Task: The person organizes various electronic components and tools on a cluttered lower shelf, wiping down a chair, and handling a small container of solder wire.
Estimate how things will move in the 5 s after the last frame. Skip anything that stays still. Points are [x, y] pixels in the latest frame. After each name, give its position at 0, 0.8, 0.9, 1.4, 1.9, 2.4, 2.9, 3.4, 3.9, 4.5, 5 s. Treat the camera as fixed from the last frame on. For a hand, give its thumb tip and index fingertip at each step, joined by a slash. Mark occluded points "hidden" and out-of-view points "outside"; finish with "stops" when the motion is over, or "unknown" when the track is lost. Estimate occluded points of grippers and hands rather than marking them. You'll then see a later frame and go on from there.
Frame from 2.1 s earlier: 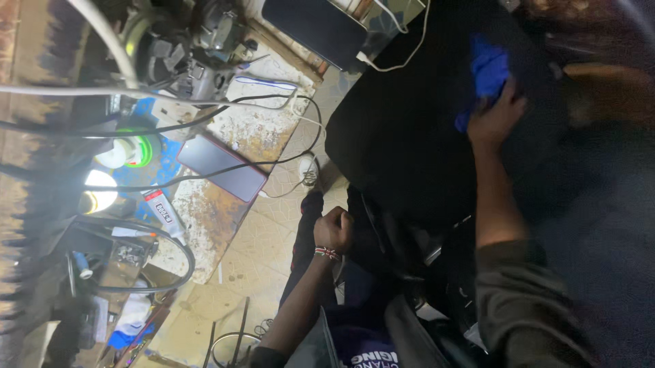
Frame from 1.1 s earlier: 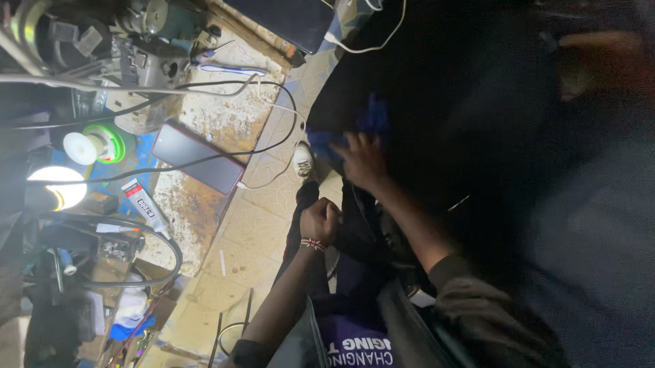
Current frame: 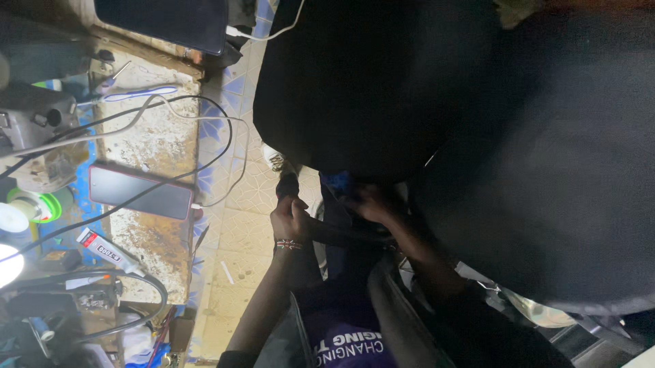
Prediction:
blue cleaning cloth: [338, 184] [331, 180] [326, 182] [391, 118] [451, 8] [439, 7] outside [389, 15] [300, 47] [302, 56] outside
black office chair: [404, 97] [402, 101] [406, 103] [418, 99] [406, 102] [398, 95] [396, 101] [391, 109] [390, 87] [393, 82] [379, 88]
right hand: [343, 203]/[352, 198] [326, 198]/[335, 190] [327, 197]/[336, 199] [373, 154]/[393, 123] [422, 30]/outside [426, 23]/outside [384, 20]/outside [361, 80]/[355, 28] [272, 78]/[268, 28] [285, 107]/[266, 73] outside

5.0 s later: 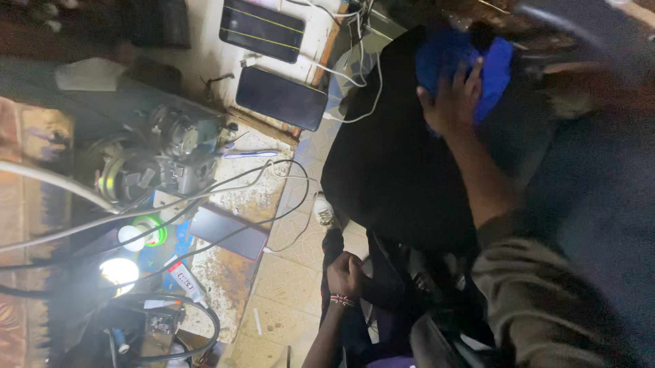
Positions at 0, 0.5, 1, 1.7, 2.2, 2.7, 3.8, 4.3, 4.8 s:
blue cleaning cloth: [464, 67] [393, 160] [398, 236] outside outside outside outside outside outside
black office chair: [445, 169] [460, 167] [472, 185] [514, 226] [514, 226] [529, 247] [524, 242] [521, 263] [517, 267]
left hand: [354, 265]/[362, 273] [359, 266]/[365, 272] [370, 270]/[370, 274] outside/[492, 348] outside outside outside outside outside
right hand: [414, 95]/[443, 64] [347, 205]/[348, 161] [380, 259]/[370, 244] outside outside outside outside outside outside

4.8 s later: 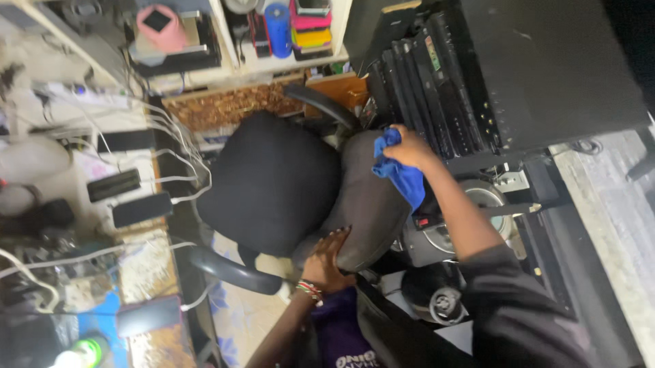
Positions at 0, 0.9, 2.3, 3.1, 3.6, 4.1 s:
blue cleaning cloth: [398, 168] [332, 204] [251, 291] [243, 265] [219, 288] [250, 311]
black office chair: [297, 199] [284, 197] [271, 209] [265, 203] [258, 214] [267, 215]
left hand: [355, 284]/[351, 232] [323, 303]/[282, 284] [306, 277]/[294, 293] [301, 279]/[293, 297] [299, 287]/[291, 302] [310, 282]/[301, 297]
right hand: [381, 160]/[388, 131] [345, 246]/[327, 246] [271, 305]/[265, 296] [234, 271]/[247, 261] [243, 310]/[229, 311] [267, 326]/[260, 324]

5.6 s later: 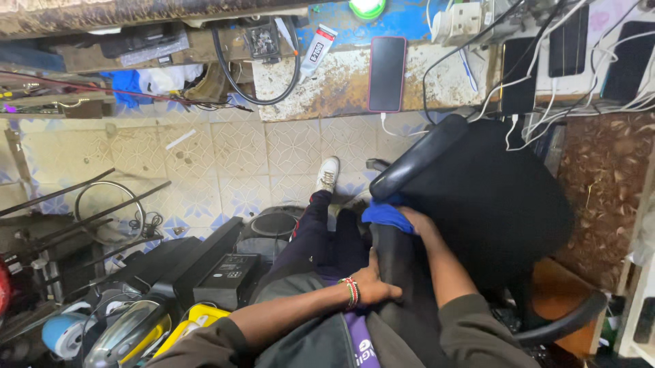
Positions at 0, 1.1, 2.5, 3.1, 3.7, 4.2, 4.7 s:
blue cleaning cloth: [388, 216] [412, 249] [419, 241] [418, 250] [468, 308] [413, 312] [463, 317]
black office chair: [471, 230] [480, 232] [532, 258] [541, 274] [558, 336] [542, 363] outside
left hand: [403, 300]/[371, 251] [402, 290]/[376, 244] [407, 289]/[386, 245] [411, 289]/[394, 247] [458, 299]/[476, 293] [393, 310]/[412, 316] [483, 333]/[483, 327]
right hand: [382, 209]/[381, 208] [406, 276]/[398, 253] [414, 241]/[415, 230] [388, 282]/[399, 245] [451, 298]/[446, 298] outside outside

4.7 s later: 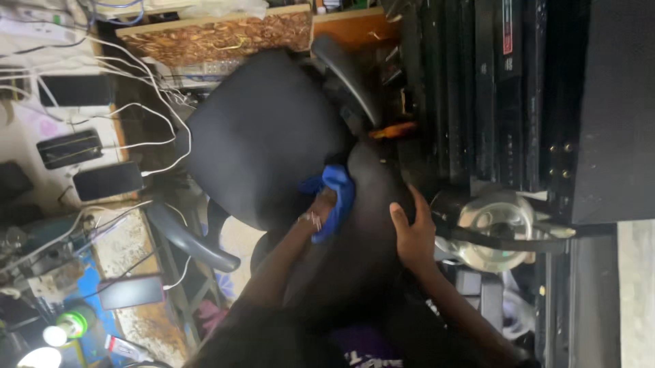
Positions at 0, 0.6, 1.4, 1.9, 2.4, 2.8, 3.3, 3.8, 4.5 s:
blue cleaning cloth: [333, 198] [358, 176] [344, 169] [377, 164] [404, 221] [457, 264] [411, 232] [379, 173] [364, 95]
black office chair: [292, 169] [300, 153] [319, 146] [318, 169] [343, 206] [343, 206] [331, 185] [322, 184] [284, 173]
left hand: [342, 180]/[345, 169] [401, 199]/[371, 184] [378, 155]/[381, 155] [397, 180]/[398, 180] [407, 259]/[403, 241] [497, 341]/[497, 286] [390, 305]/[383, 255] [386, 316]/[384, 248] [266, 306]/[224, 300]
right hand: [394, 208]/[411, 191] [415, 196]/[420, 183] [417, 198]/[420, 192] [432, 206]/[429, 202] [436, 244]/[424, 218] [451, 276]/[460, 246] [387, 258]/[423, 219] [369, 179]/[363, 170] [357, 129]/[350, 93]

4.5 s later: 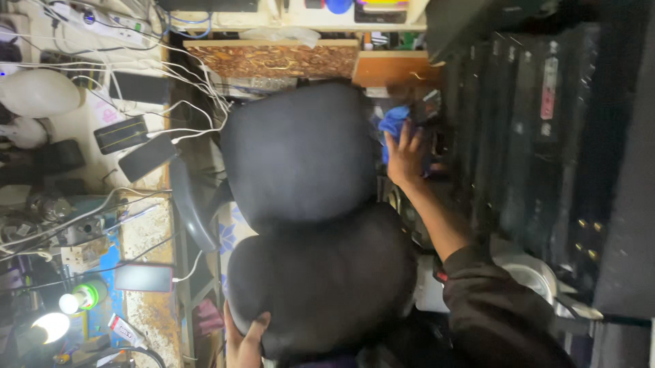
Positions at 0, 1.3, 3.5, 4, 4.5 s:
blue cleaning cloth: [399, 133] [412, 164] [384, 117] [373, 126] [369, 124]
black office chair: [309, 194] [301, 191] hidden hidden [295, 178]
left hand: [266, 320]/[229, 304] [258, 332]/[225, 309] unknown
right hand: [386, 163]/[387, 128] [398, 181]/[418, 159] [359, 114]/[363, 112] [359, 125]/[362, 108] [361, 135]/[355, 112]

